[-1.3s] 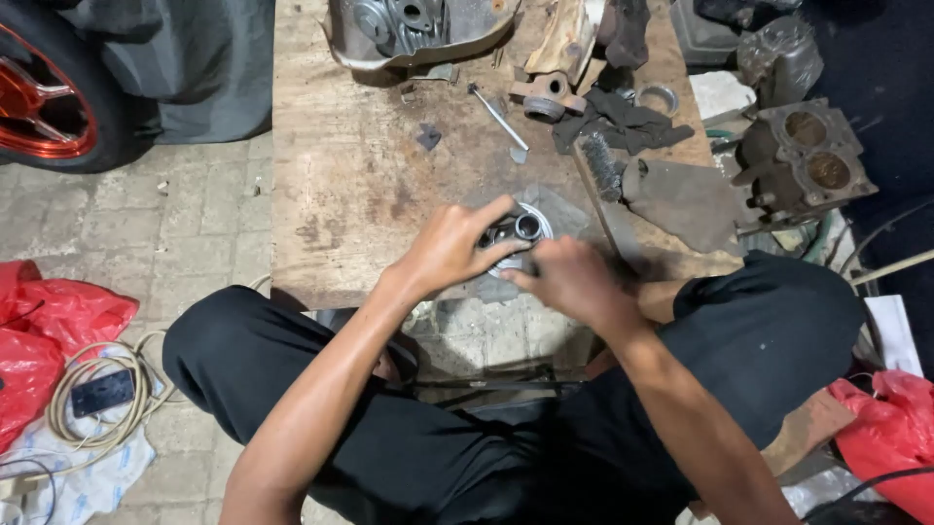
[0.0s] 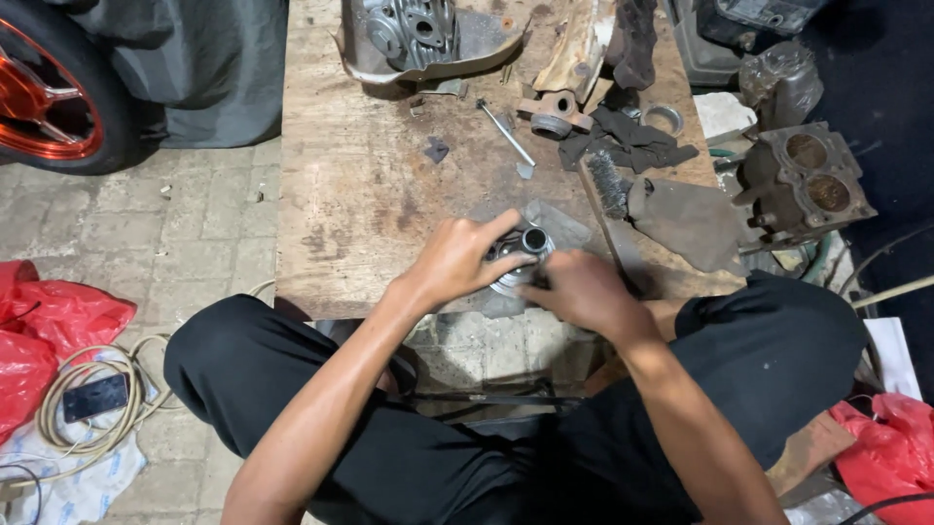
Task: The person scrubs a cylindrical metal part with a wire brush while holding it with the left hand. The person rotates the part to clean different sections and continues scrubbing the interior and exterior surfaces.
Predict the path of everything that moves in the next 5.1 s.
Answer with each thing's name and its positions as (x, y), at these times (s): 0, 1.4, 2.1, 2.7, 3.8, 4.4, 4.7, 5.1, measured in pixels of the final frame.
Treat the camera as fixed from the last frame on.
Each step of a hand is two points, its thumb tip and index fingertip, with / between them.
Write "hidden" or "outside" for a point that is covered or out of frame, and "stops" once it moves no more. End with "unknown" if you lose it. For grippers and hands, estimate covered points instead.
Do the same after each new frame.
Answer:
left hand: (523, 263)/(519, 234) (527, 260)/(524, 231) (525, 261)/(526, 233) (524, 264)/(525, 232) (523, 261)/(526, 229) (523, 261)/(527, 228) (531, 261)/(529, 226) (528, 261)/(536, 219)

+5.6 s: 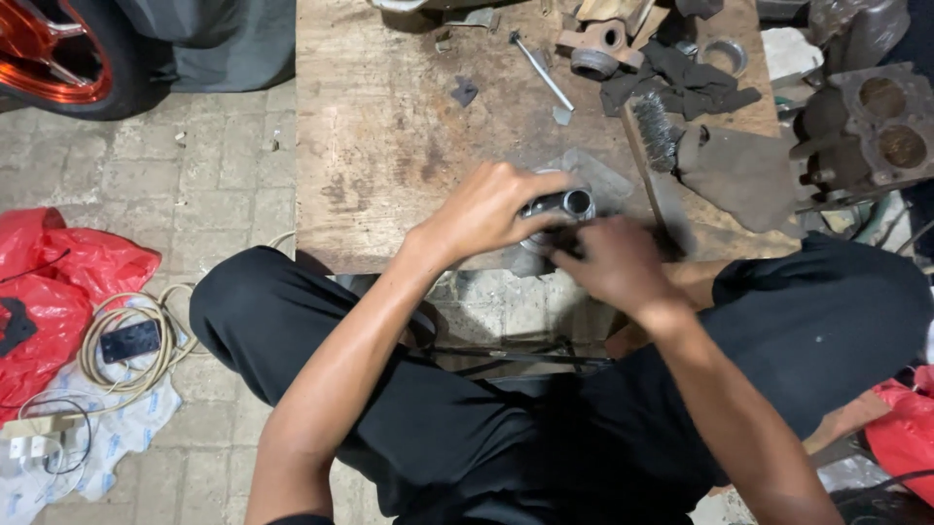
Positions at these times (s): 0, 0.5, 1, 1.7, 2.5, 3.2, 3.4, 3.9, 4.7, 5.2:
small dark scrubbing tool: (569, 245) (557, 244) (562, 244) (552, 244) (570, 238) (583, 235) (580, 241) (570, 241) (574, 238) (548, 244)
right hand: (552, 260)/(587, 267) (543, 248)/(573, 274) (551, 261)/(581, 270) (537, 253)/(568, 263) (543, 252)/(578, 256) (560, 252)/(576, 253) (558, 263)/(581, 257) (551, 265)/(578, 260) (556, 264)/(571, 251) (533, 254)/(553, 257)

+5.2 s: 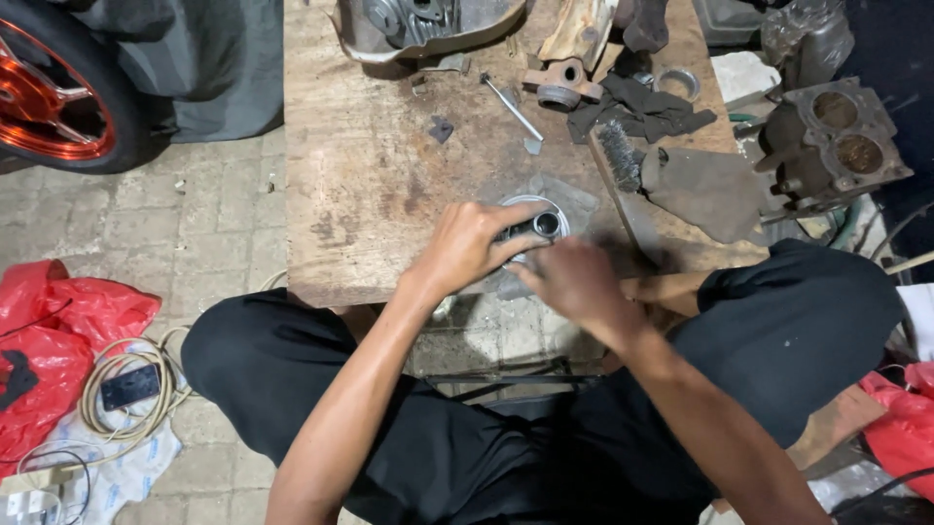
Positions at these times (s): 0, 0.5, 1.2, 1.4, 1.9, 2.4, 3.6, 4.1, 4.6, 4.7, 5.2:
small dark scrubbing tool: (533, 265) (530, 262) (547, 264) (526, 263) (538, 266) (545, 262) (548, 258) (530, 262) (529, 260) (543, 262) (580, 257)
right hand: (519, 276)/(539, 277) (521, 272)/(547, 272) (527, 282)/(553, 278) (517, 275)/(538, 272) (521, 280)/(550, 286) (521, 279)/(550, 280) (523, 280)/(557, 272) (511, 274)/(535, 271) (512, 272)/(535, 268) (520, 282)/(540, 278) (560, 258)/(563, 262)

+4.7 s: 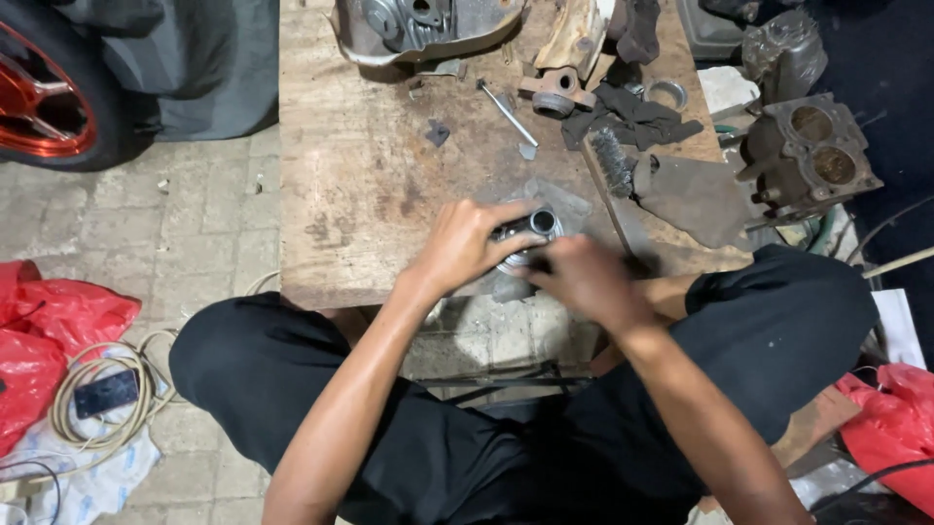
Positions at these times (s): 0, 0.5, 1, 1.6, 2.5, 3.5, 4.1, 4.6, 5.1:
small dark scrubbing tool: (539, 262) (576, 257) (558, 261) (533, 260) (544, 262) (528, 257) (540, 260) (546, 256) (538, 257)
left hand: (530, 240)/(538, 211) (540, 237)/(549, 221) (542, 252)/(549, 226) (537, 246)/(544, 218) (538, 248)/(546, 219) (539, 241)/(547, 212) stops
right hand: (516, 281)/(535, 278) (557, 258)/(559, 262) (535, 266)/(557, 271) (518, 266)/(547, 271) (533, 266)/(556, 279) (516, 261)/(546, 271) (525, 265)/(550, 275) (526, 261)/(552, 274) (518, 261)/(545, 273)

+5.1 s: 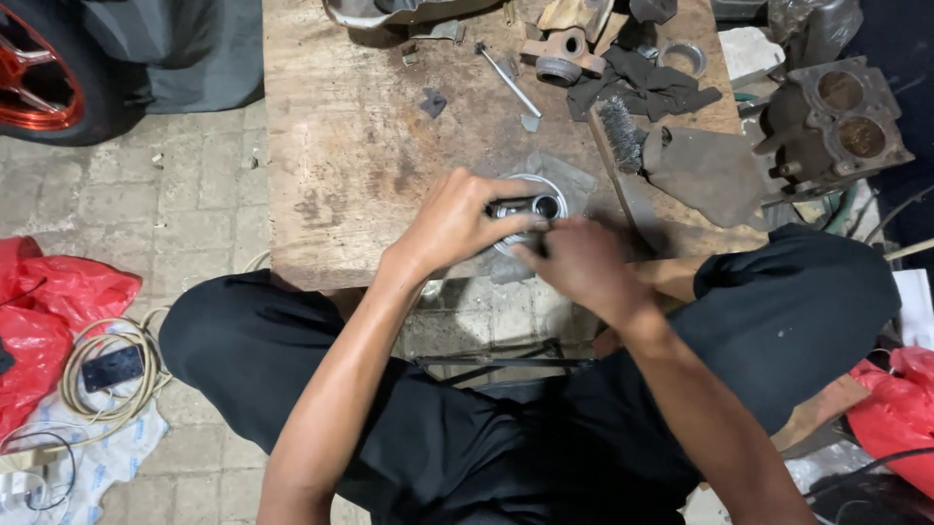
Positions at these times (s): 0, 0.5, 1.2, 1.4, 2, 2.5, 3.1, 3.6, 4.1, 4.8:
small dark scrubbing tool: (540, 248) (537, 247) (559, 242) (538, 249) (560, 241) (546, 246) (551, 242) (562, 241) (540, 246) (563, 242)
right hand: (518, 251)/(547, 264) (520, 249)/(543, 258) (546, 259)/(565, 253) (520, 252)/(538, 252) (540, 259)/(559, 254) (528, 264)/(545, 256) (531, 262)/(554, 261) (542, 257)/(559, 259) (522, 261)/(542, 251) (549, 263)/(558, 261)

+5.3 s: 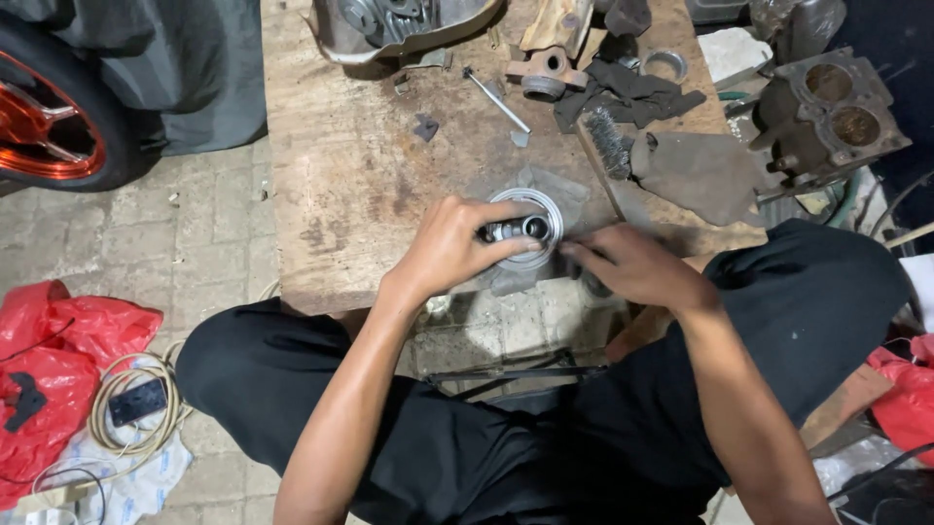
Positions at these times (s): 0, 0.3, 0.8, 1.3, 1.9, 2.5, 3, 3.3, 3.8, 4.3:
small dark scrubbing tool: (587, 265) (600, 256) (583, 274) (574, 282) (575, 276) (582, 260) (586, 244) (568, 262) (554, 262) (560, 256)
right hand: (574, 235)/(581, 273) (571, 235)/(598, 278) (562, 253)/(577, 304) (572, 249)/(590, 297) (579, 246)/(596, 291) (559, 257)/(577, 269) (563, 229)/(593, 255) (532, 279)/(567, 281) (533, 281)/(541, 274) (547, 277)/(556, 269)

